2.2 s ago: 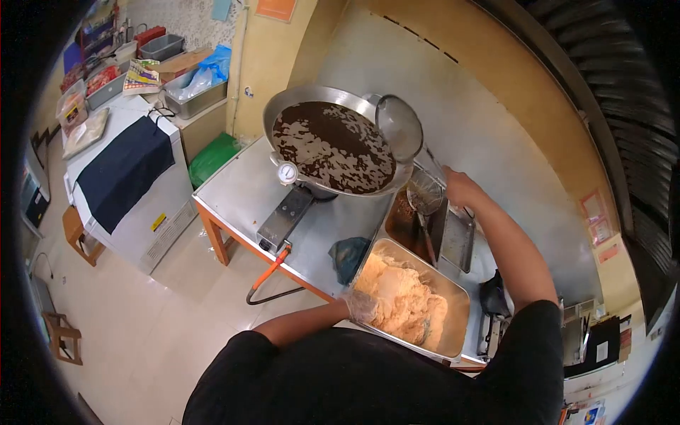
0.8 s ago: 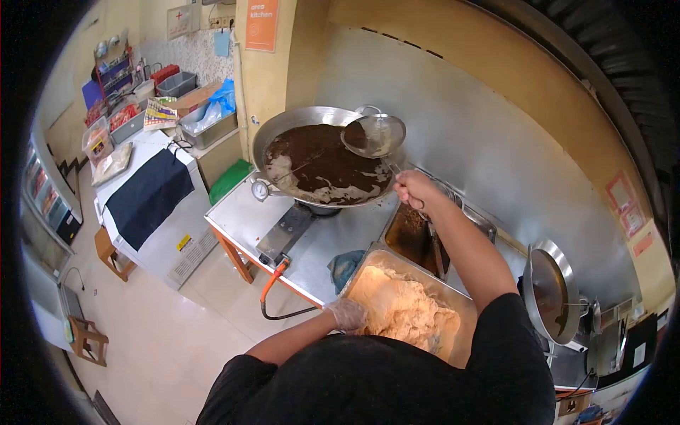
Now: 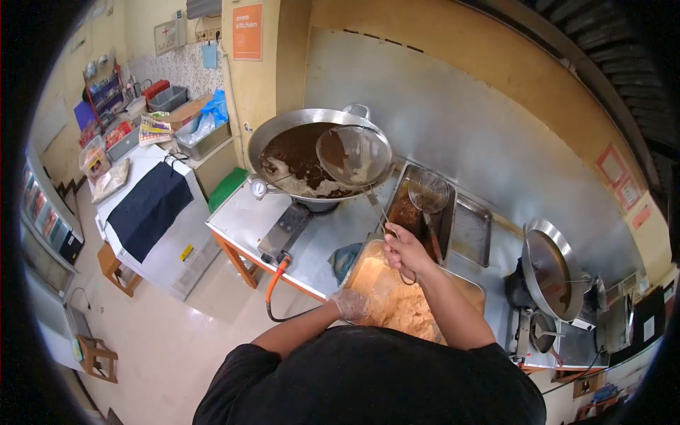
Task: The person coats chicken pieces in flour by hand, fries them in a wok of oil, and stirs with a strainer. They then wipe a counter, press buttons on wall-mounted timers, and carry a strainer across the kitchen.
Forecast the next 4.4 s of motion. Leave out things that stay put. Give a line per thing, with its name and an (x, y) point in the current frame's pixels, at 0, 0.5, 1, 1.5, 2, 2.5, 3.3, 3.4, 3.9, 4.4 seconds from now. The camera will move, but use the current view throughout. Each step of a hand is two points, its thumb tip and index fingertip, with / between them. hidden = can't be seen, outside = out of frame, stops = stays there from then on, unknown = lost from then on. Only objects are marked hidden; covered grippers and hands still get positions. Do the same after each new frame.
round fine-mesh strainer with wire handle: (354, 156) (372, 151) (434, 194) (444, 196) (430, 124) (353, 142) (299, 136) (306, 136) (350, 158) (351, 157)
right hand: (385, 237)/(384, 226) (417, 233)/(415, 222) (477, 250)/(475, 237) (476, 261)/(476, 246) (474, 212)/(472, 201) (393, 181)/(390, 180) (342, 161)/(340, 164) (352, 162)/(350, 165) (403, 220)/(399, 215) (389, 240)/(385, 232)

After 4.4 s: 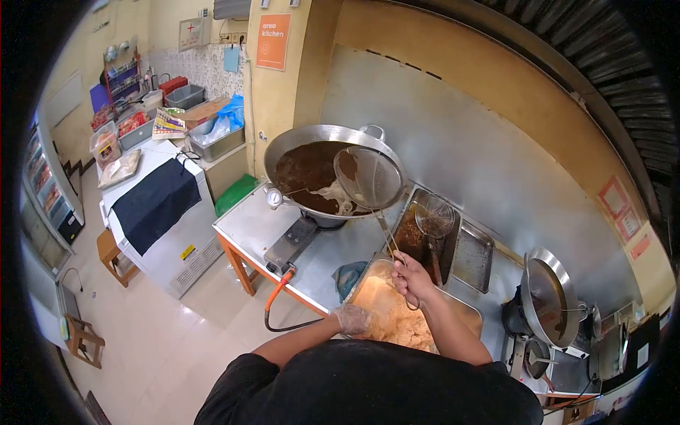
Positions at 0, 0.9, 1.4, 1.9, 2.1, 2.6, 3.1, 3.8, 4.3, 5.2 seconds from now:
round fine-mesh strainer with wire handle: (368, 177) (442, 221) (452, 154) (389, 159) (385, 178) (328, 167) (348, 152) (381, 169) (376, 173) (450, 217)
right hand: (398, 260)/(394, 252) (480, 282)/(478, 268) (485, 238)/(484, 225) (425, 214)/(419, 207) (404, 219)/(405, 222) (335, 190)/(338, 199) (355, 169)/(354, 178) (391, 251)/(396, 240) (392, 262)/(396, 250) (480, 284)/(480, 273)

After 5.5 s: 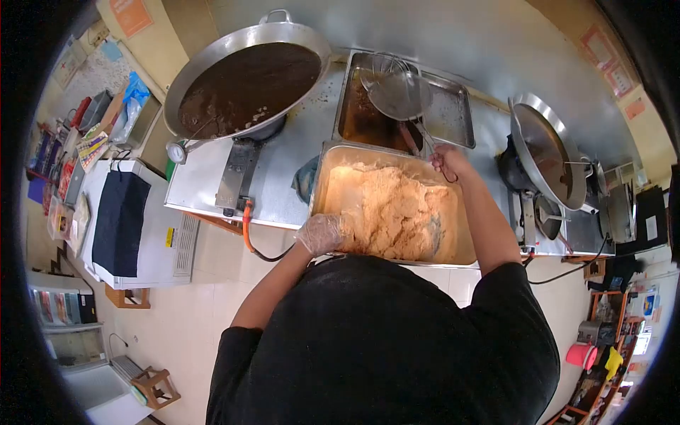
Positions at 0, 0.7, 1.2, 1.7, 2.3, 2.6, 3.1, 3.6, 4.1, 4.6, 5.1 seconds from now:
round fine-mesh strainer with wire handle: (401, 96) (392, 83) stops
left hand: (343, 236)/(342, 230) (336, 230)/(335, 217) (348, 218)/(349, 211) (413, 230)/(410, 218) (438, 243)/(441, 236) (448, 244)/(449, 239) (419, 230)/(417, 224) (338, 210)/(330, 198) (330, 205)/(318, 203) (343, 214)/(331, 207) (338, 209)/(326, 207)
right hand: (436, 148)/(433, 149) (368, 197)/(363, 194) (440, 200)/(429, 195) (425, 225)/(419, 205) (437, 213)/(427, 206) (434, 213)/(423, 206) (429, 194)/(433, 189) (421, 206)/(426, 201) (420, 199)/(423, 195) (415, 195)/(417, 185) (384, 215)/(387, 197)

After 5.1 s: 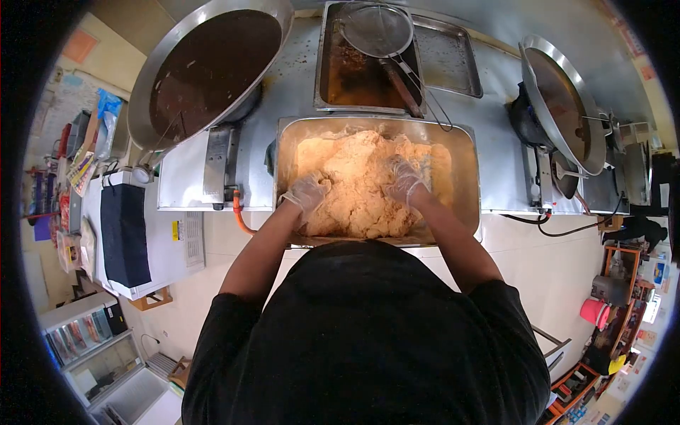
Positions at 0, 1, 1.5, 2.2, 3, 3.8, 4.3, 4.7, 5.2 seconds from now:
handful of flour-coated chicken: hidden hidden hidden (332, 172) (311, 181) (312, 168) (350, 166) (173, 100) (170, 117)
handful of flour-coated chicken: hidden (426, 189) (426, 185) (402, 165) (428, 190) (429, 198) (382, 191) (237, 81) (186, 101)
left hand: (330, 185)/(317, 184) (336, 175)/(327, 161) (333, 173)/(327, 157) (334, 171)/(323, 166) (326, 168)/(314, 165) (327, 152)/(314, 147) (360, 153)/(355, 155) (190, 61)/(195, 62) (177, 104)/(179, 97)
right hand: (382, 186)/(386, 163) (428, 196)/(433, 183) (434, 182)/(429, 176) (400, 165)/(410, 145) (432, 178)/(431, 178) (428, 189)/(427, 183) (384, 198)/(380, 170) (268, 94)/(260, 77) (206, 101)/(209, 91)

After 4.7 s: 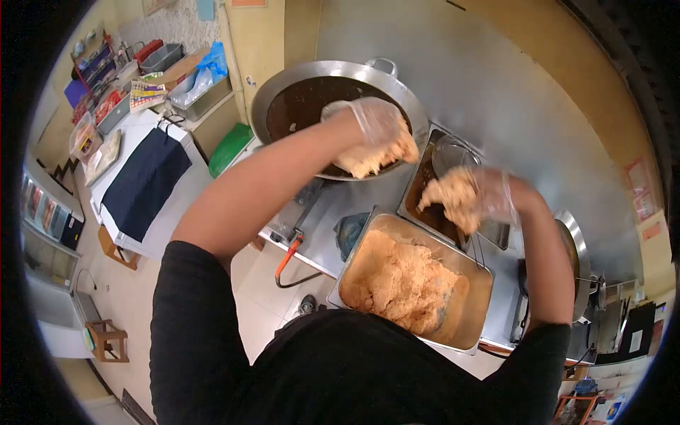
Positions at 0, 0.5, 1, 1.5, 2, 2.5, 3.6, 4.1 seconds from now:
handful of flour-coated chicken: (374, 155) (319, 147) (323, 154) hidden hidden hidden hidden hidden
handful of flour-coated chicken: (453, 198) (347, 150) (342, 161) hidden hidden hidden hidden hidden
left hand: (394, 137)/(386, 136) (327, 141)/(326, 135) (376, 102)/(377, 97) (440, 274)/(440, 270) (278, 239)/(279, 245) (264, 228)/(271, 232) (394, 273)/(384, 264) (395, 269)/(388, 258)
right hand: (455, 214)/(445, 195) (360, 163)/(360, 156) (411, 138)/(410, 116) (460, 290)/(460, 284) (458, 309)/(455, 300) (443, 318)/(447, 308) (438, 292)/(438, 288) (439, 288)/(438, 281)

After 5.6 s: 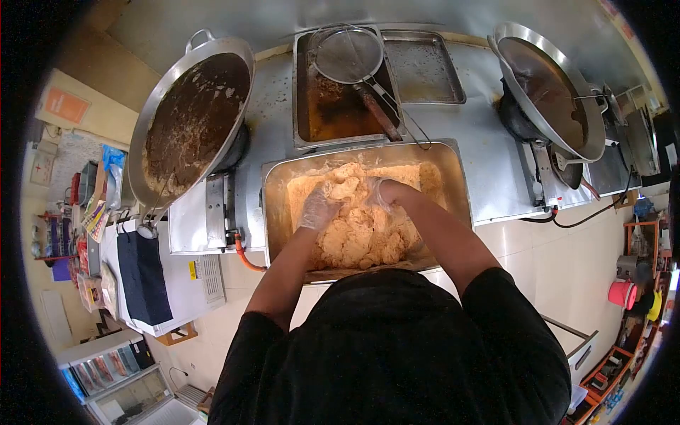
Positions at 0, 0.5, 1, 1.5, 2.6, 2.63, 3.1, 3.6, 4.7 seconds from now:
handful of flour-coated chicken: (340, 189) (307, 210) (301, 210) (341, 199) (115, 190) (116, 190) (124, 193) (129, 180) hidden
handful of flour-coated chicken: hidden hidden (407, 197) (396, 209) (204, 116) (197, 118) (194, 157) stops
left hand: (342, 200)/(327, 181) (312, 213)/(300, 204) (312, 210)/(298, 200) (354, 195)/(347, 192) (123, 154)/(124, 153) (122, 155)/(124, 153) (141, 178)/(141, 169) (98, 109)/(99, 105) (336, 231)/(331, 222)
right hand: (370, 207)/(369, 193) (378, 205)/(367, 194) (393, 190)/(397, 183) (375, 198)/(382, 185) (157, 136)/(156, 128) (152, 138)/(152, 130) (171, 176)/(168, 165) (184, 127)/(187, 102) (409, 241)/(410, 238)

